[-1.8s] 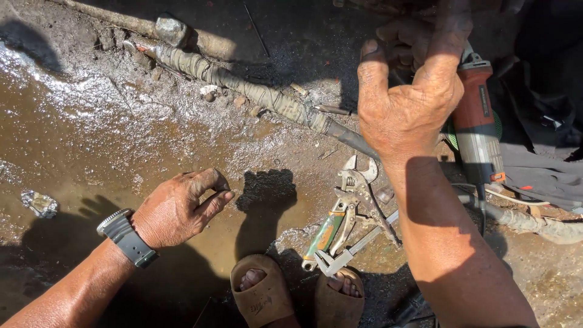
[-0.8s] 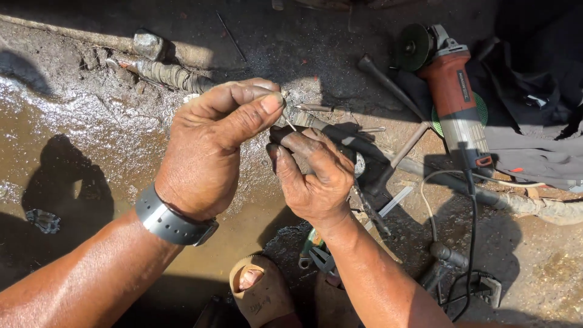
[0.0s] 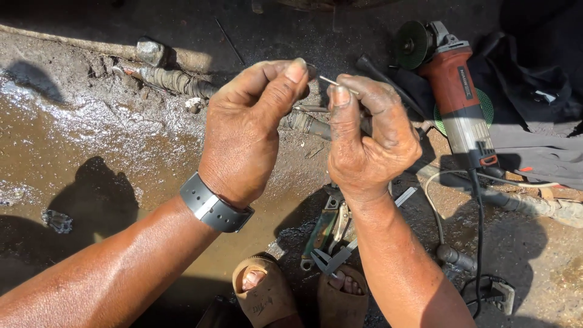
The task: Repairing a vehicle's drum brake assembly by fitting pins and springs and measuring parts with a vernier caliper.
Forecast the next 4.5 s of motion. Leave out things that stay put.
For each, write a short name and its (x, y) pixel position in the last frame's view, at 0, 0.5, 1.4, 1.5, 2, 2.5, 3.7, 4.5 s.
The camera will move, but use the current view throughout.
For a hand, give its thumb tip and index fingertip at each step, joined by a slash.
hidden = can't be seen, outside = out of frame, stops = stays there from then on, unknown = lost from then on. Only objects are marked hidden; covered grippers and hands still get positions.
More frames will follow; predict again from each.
thin metal pin: (332, 82) outside (337, 10) (331, 15) (327, 36) (330, 33) outside hidden
left hand: (293, 80)/(303, 78) outside (246, 6)/outside (245, 13)/outside (308, 58)/(312, 46) (310, 31)/(313, 17) (321, 32)/(319, 0) (316, 18)/outside
right hand: (340, 92)/(345, 82) (376, 24)/(390, 25) (337, 28)/outside (332, 33)/outside (338, 48)/(354, 33) (347, 55)/(345, 60) (374, 20)/(369, 25) (393, 1)/(376, 18)

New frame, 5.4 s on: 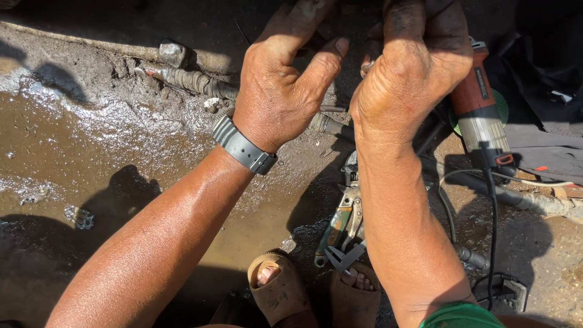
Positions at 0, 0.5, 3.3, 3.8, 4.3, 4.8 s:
left hand: (340, 48)/(333, 2) (338, 53)/outside (341, 76)/(334, 77) (346, 87)/(339, 87) (337, 56)/(330, 55) (335, 60)/(324, 68)
right hand: (402, 4)/outside outside/(387, 9) (398, 88)/(404, 88) (414, 181)/(411, 171) (399, 208)/(404, 200) (416, 193)/(418, 185)

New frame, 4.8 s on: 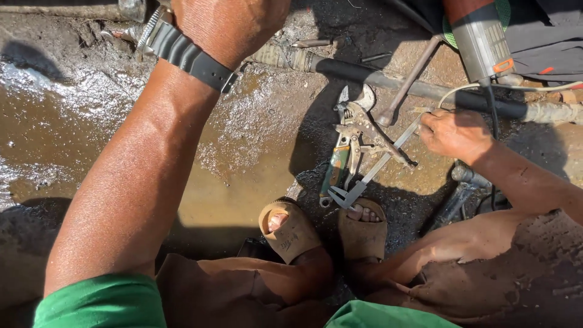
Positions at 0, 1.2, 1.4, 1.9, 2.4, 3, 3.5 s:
thin metal pin: hidden hidden (440, 10) outside hidden hidden hidden
left hand: outside/(299, 5) outside outside outside (309, 2)/outside (308, 4)/outside outside
right hand: (427, 126)/(428, 118) (433, 132)/(433, 124) (446, 47)/(450, 36) outside outside outside outside

